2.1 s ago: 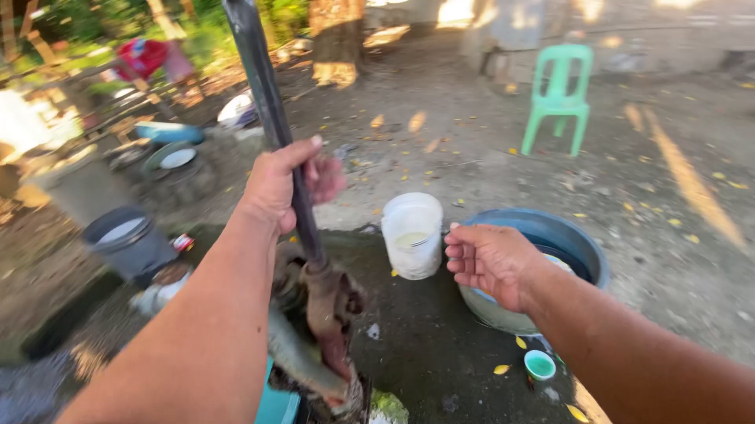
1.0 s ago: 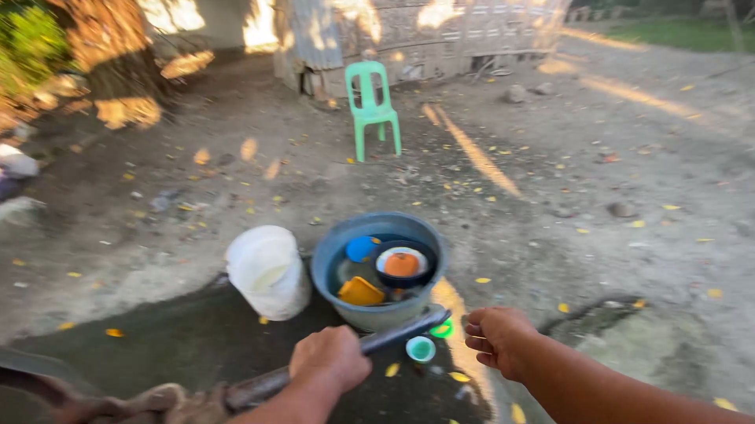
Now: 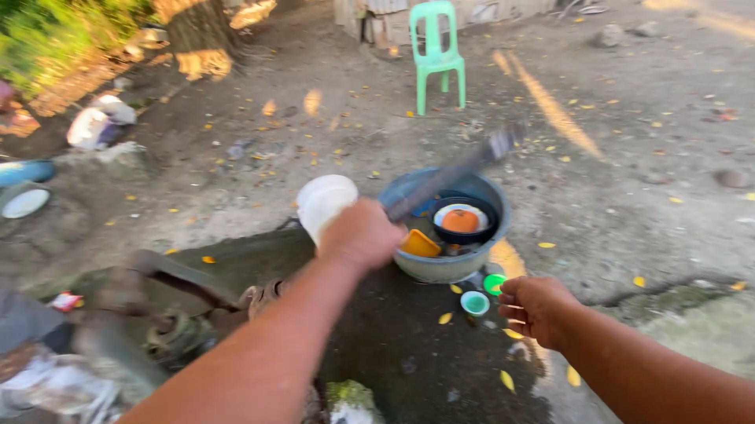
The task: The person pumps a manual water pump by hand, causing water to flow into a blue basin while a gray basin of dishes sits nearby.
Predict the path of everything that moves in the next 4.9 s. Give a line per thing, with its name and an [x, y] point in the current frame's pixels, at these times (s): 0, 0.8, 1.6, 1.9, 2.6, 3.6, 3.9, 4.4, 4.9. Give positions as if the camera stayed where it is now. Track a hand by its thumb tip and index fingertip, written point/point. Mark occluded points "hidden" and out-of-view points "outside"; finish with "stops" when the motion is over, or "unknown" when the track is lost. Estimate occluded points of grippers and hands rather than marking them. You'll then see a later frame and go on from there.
metal water pump handle: [399, 212] [410, 231] [412, 233] [416, 210] [318, 151] [382, 181] [413, 287] [342, 155] [416, 281]
left hand: [397, 231]/[382, 228] [402, 249]/[392, 246] [409, 246]/[397, 246] [418, 231]/[404, 228] [351, 181]/[349, 184] [389, 199]/[378, 206] [430, 292]/[424, 290] [359, 193]/[344, 201] [434, 285]/[424, 287]
right hand: [504, 287]/[502, 290] [541, 243]/[555, 242] [535, 250]/[535, 250] [512, 237]/[515, 235] [477, 243]/[480, 240] [485, 249]/[488, 246] [536, 266]/[542, 265] [475, 252]/[476, 249] [538, 267]/[540, 263]

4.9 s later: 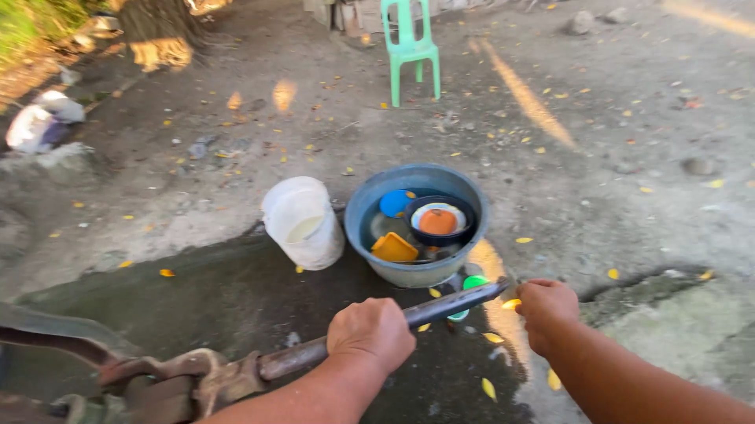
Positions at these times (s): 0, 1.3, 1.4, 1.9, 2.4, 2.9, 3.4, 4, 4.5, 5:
metal water pump handle: [383, 326] [359, 346] [367, 325] [316, 252] [370, 353] [371, 258] [359, 345] [383, 285] [367, 351] [372, 306]
left hand: [403, 332]/[393, 331] [388, 353]/[373, 347] [392, 338]/[368, 331] [315, 284]/[307, 275] [387, 355]/[383, 352] [372, 294]/[357, 283] [384, 346]/[378, 343] [377, 308]/[364, 303] [386, 348]/[383, 348] [385, 321]/[372, 307]
right hand: [522, 292]/[524, 286] [400, 347]/[413, 336] [411, 332]/[429, 314] [359, 237]/[369, 220] [428, 354]/[423, 355] [416, 283]/[443, 245] [421, 342]/[415, 340] [443, 307]/[445, 277] [433, 345]/[430, 347] [449, 311]/[450, 288]

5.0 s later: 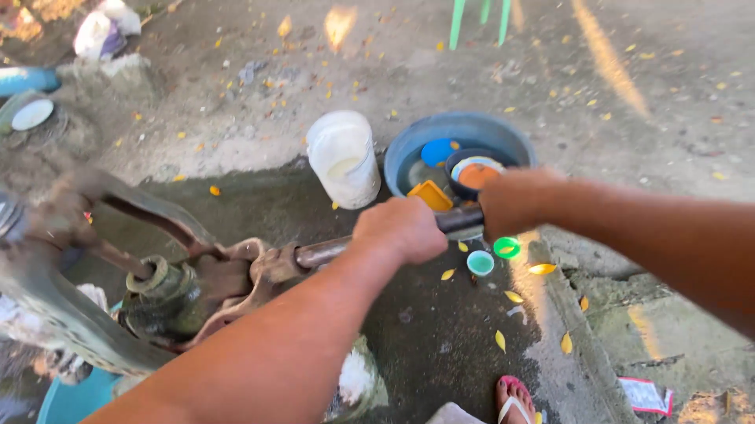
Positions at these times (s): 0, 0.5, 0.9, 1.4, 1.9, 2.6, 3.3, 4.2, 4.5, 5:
metal water pump handle: [419, 230] [409, 253] [405, 264] [420, 179] [397, 273] [423, 190] [396, 273] [396, 266] [406, 252] [400, 216]
left hand: [432, 242]/[419, 230] [428, 255]/[416, 252] [427, 269]/[418, 267] [409, 203]/[401, 200] [422, 271]/[414, 271] [418, 208]/[411, 202] [415, 276]/[410, 274] [415, 266]/[410, 265] [419, 258]/[411, 255] [414, 220]/[400, 218]
right hand: [494, 245]/[497, 225] [470, 259]/[470, 257] [472, 281]/[464, 276] [494, 184]/[498, 170] [461, 280]/[459, 279] [492, 183]/[504, 173] [459, 291]/[456, 283] [464, 271]/[452, 271] [479, 268]/[476, 257] [485, 212]/[484, 204]

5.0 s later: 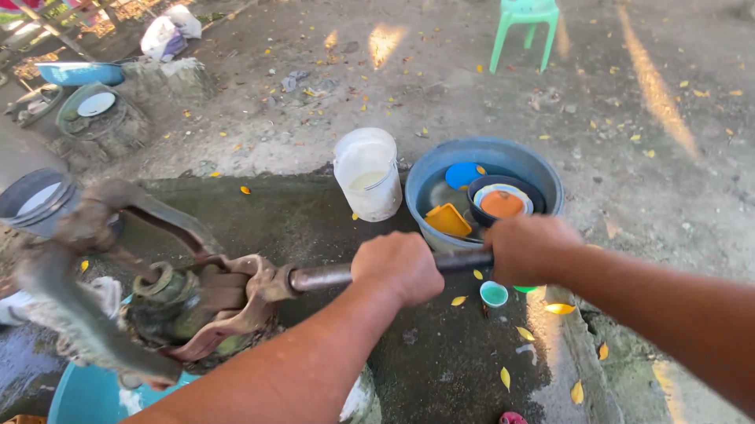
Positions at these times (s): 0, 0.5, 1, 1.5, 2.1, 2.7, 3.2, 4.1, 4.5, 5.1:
metal water pump handle: [413, 266] [402, 300] [425, 234] [398, 310] [413, 221] [395, 311] [401, 227] [409, 295] [418, 225] [399, 303]
left hand: [426, 274]/[413, 268] [420, 308]/[413, 308] [421, 255]/[412, 251] [414, 315]/[407, 316] [411, 245]/[406, 239] [414, 318]/[406, 317] [390, 256]/[387, 247] [421, 306]/[413, 302] [414, 250]/[408, 243] [416, 309]/[409, 308]
right hand: [502, 275]/[503, 265] [475, 315]/[468, 314] [503, 247]/[512, 234] [465, 328]/[457, 325] [489, 241]/[510, 226] [461, 327]/[454, 325] [475, 248]/[487, 224] [484, 311]/[477, 312] [494, 241]/[503, 225] [460, 319]/[455, 317]

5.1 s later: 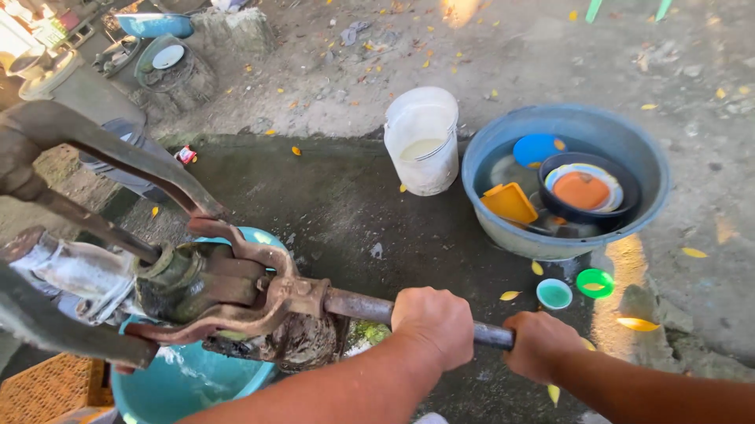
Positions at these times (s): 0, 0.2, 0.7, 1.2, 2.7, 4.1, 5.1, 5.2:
metal water pump handle: [436, 323] [447, 318] [453, 276] [429, 314] [457, 268] [456, 253] [411, 233] [422, 243]
left hand: [457, 341]/[448, 336] [462, 345]/[453, 334] [462, 309]/[448, 290] [449, 329]/[442, 326] [446, 292]/[443, 290] [449, 273]/[443, 269] [409, 270]/[410, 256] [423, 272]/[420, 259]
right hand: [513, 350]/[507, 345] [555, 354]/[537, 345] [578, 304]/[578, 287] [492, 338]/[496, 334] [548, 310]/[569, 283] [547, 295]/[585, 272] [520, 271]/[537, 228] [537, 281]/[562, 242]

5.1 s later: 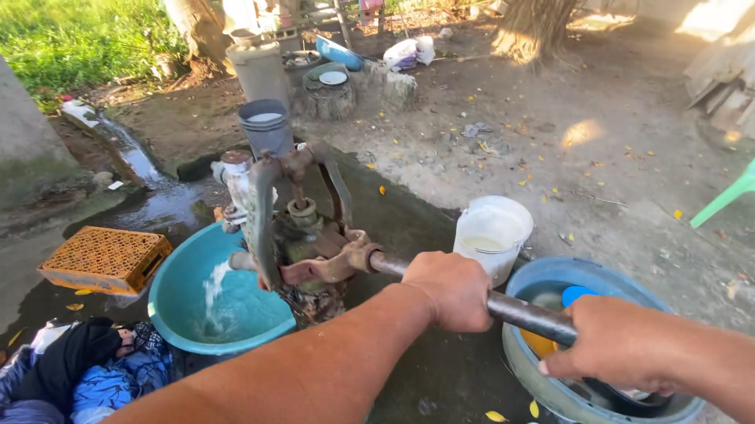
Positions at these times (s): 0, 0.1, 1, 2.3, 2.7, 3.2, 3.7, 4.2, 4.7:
metal water pump handle: [484, 302] [482, 314] [477, 327] [484, 302] [454, 345] [449, 343] [466, 333] [436, 355] [481, 305]
left hand: [477, 321]/[476, 315] [481, 329]/[479, 322] [470, 340]/[466, 335] [477, 323]/[475, 318] [460, 356]/[455, 354] [452, 351]/[448, 350] [466, 344]/[461, 341] [444, 364]/[437, 362] [476, 322]/[472, 317]
right hand: [545, 370]/[570, 352] [551, 391]/[583, 377] [533, 400]/[566, 401] [533, 372]/[566, 367] [493, 408]/[506, 399] [497, 406]/[508, 401] [509, 399]/[531, 394] [468, 407]/[476, 403] [531, 375]/[564, 373]

